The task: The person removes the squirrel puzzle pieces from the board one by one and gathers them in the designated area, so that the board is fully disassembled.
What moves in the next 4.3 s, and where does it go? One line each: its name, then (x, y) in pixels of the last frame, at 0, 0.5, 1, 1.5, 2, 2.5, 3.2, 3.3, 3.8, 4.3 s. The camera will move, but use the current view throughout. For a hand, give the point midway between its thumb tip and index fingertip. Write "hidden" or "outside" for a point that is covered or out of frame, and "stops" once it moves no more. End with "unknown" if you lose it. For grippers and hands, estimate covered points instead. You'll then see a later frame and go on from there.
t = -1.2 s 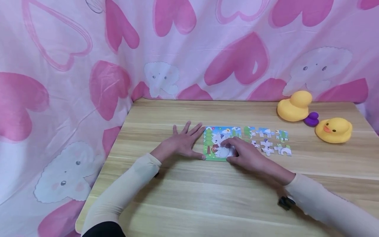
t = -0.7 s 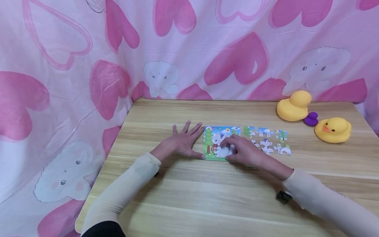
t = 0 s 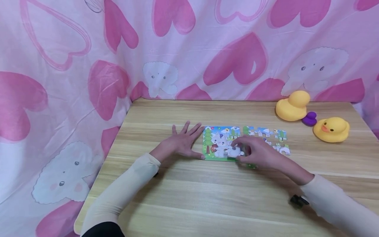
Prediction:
white squirrel body puzzle piece: (234, 152) (265, 158) (269, 164) hidden hidden hidden hidden hidden hidden (269, 165)
squirrel tail and grass corner puzzle piece: hidden (235, 154) (235, 154) (235, 154) (235, 154) (234, 153) (234, 152) (233, 151) (251, 151) (280, 156)
right hand: (235, 154) (267, 161) (272, 167) (256, 160) (235, 152) (233, 153) (233, 153) (233, 152) (252, 153) (280, 158)

